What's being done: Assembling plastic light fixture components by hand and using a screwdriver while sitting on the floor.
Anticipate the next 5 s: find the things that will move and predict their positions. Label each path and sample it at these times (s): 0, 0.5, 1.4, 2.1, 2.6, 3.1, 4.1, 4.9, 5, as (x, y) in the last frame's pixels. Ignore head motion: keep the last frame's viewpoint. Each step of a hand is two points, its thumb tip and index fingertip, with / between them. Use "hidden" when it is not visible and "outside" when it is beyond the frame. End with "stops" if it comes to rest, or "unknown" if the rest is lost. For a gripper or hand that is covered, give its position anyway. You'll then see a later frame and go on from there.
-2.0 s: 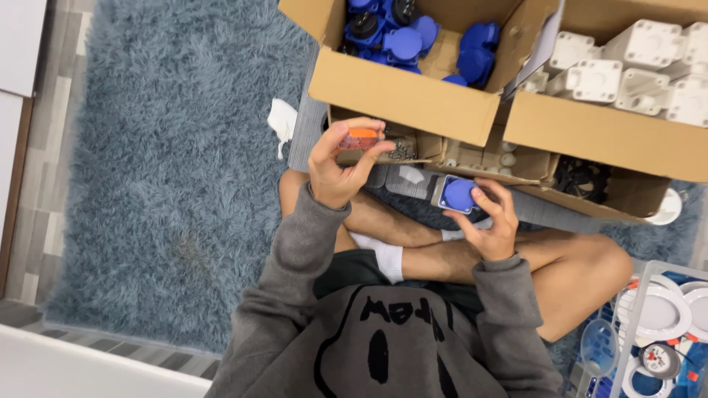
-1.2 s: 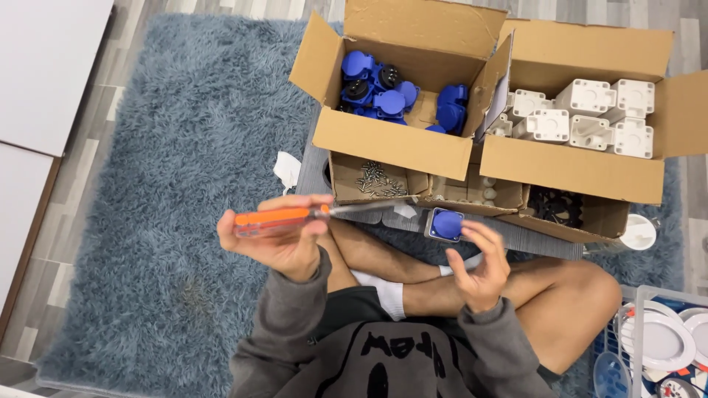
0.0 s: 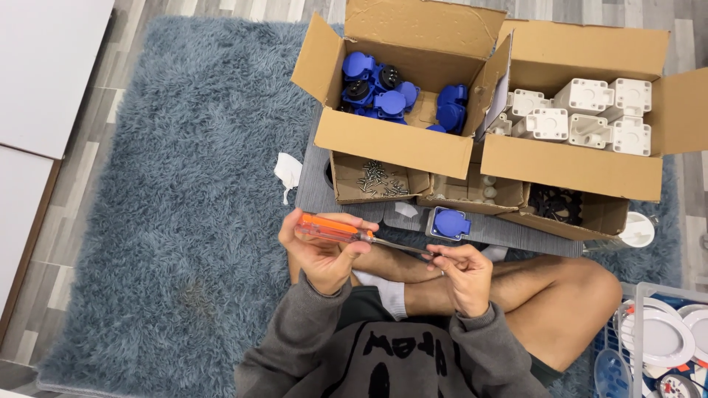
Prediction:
orange-handled screwdriver: (341, 230) (346, 227) (313, 209) (352, 198) (385, 173) (424, 174) (440, 194) (440, 190) (444, 187)
small metal screw: (433, 254) (440, 256) (420, 223) (421, 222) (424, 218) hidden hidden hidden hidden
left hand: (370, 247)/(298, 206) (372, 239)/(299, 201) (341, 215)/(260, 189) (381, 212)/(314, 168) (413, 191)/(372, 146) (448, 196)/(422, 147) (445, 187)/(466, 165) (462, 201)/(459, 159) (460, 201)/(460, 157)
right hand: (437, 258)/(442, 250) (445, 261)/(450, 258) (425, 231)/(433, 228) (433, 228)/(439, 231) (440, 233)/(448, 236) (438, 234)/(447, 238) (435, 238)/(442, 240) stops

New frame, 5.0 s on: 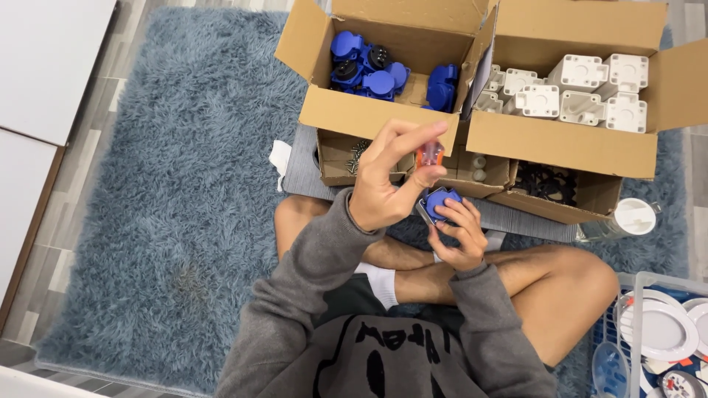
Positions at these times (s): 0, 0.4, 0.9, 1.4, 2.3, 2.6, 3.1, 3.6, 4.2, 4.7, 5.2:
orange-handled screwdriver: (429, 156) (428, 164) (432, 166) (431, 162) (431, 171) (431, 175) (429, 176) (424, 173) stops
left hand: (446, 170)/(444, 125) (444, 183)/(447, 129) (451, 184)/(449, 135) (445, 178)/(449, 129) (448, 181)/(452, 143) (429, 167)/(455, 144) (429, 169)/(454, 144) (420, 167)/(447, 141) (436, 182)/(441, 139) (423, 170)/(439, 136) (410, 162)/(433, 131)

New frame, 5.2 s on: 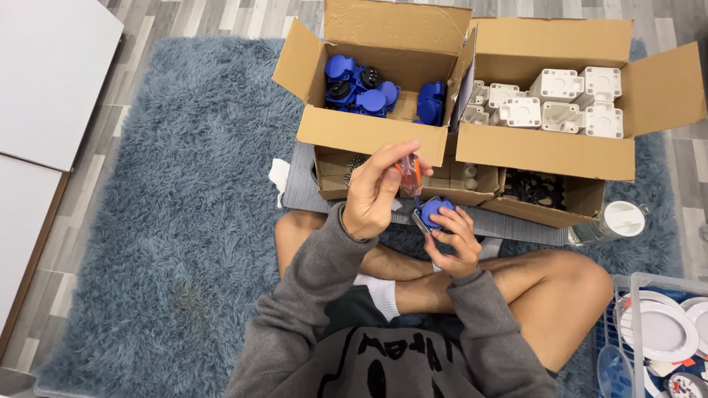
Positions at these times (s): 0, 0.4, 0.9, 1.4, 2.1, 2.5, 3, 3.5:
orange-handled screwdriver: (409, 177) (409, 176) (405, 168) (402, 170) (408, 166) (449, 170) (465, 168) (518, 119)
left hand: (399, 172)/(418, 143) (400, 173)/(420, 145) (413, 183)/(416, 141) (411, 181)/(414, 144) (408, 182)/(412, 138) (391, 183)/(423, 158) (408, 186)/(423, 154) (405, 190)/(404, 154)

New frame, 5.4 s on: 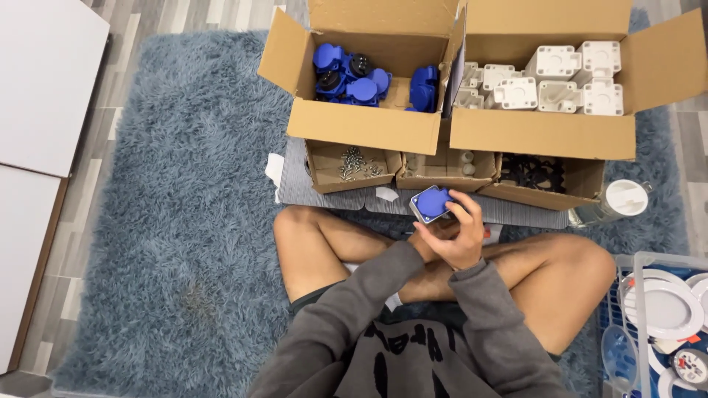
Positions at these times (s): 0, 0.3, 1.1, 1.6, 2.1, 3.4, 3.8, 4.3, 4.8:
white socket box with blue lid: (433, 205) (435, 205) (414, 254) (419, 254) stops
left hand: (420, 224)/(448, 197) (415, 251)/(419, 229) (407, 256)/(414, 228) (411, 263)/(414, 230) (408, 269)/(413, 237) (412, 279)/(409, 228) (405, 258)/(415, 237) (415, 282)/(412, 235) (411, 263)/(412, 231)
right hand: (420, 223)/(446, 206) (421, 220)/(450, 196) (421, 281)/(434, 231) (421, 278)/(427, 236) (427, 276)/(431, 228) (427, 269)/(428, 231) (431, 279)/(422, 245) (435, 259)/(431, 230) (433, 278)/(429, 231)

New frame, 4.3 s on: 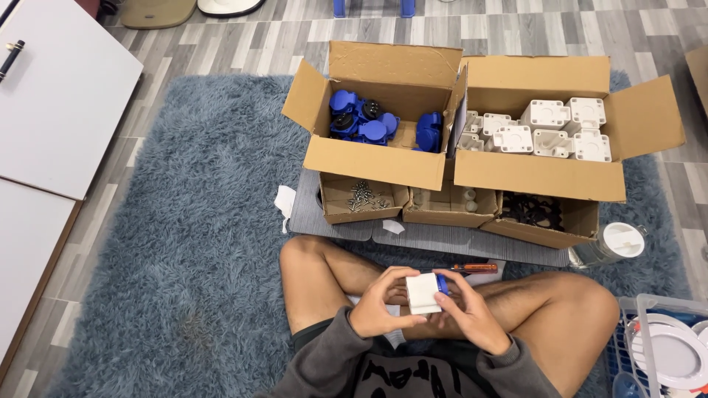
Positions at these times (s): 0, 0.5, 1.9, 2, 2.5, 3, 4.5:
left hand: (420, 320)/(417, 273) (415, 301)/(417, 270) (420, 324)/(416, 273) (415, 311)/(414, 268) (418, 315)/(420, 280) (413, 313)/(413, 267) (420, 315)/(419, 277)
right hand: (438, 299)/(434, 270) (437, 318)/(433, 270) (436, 309)/(433, 275) (432, 318)/(433, 276) (430, 324)/(432, 271) (431, 317)/(430, 276) (439, 313)/(435, 267)

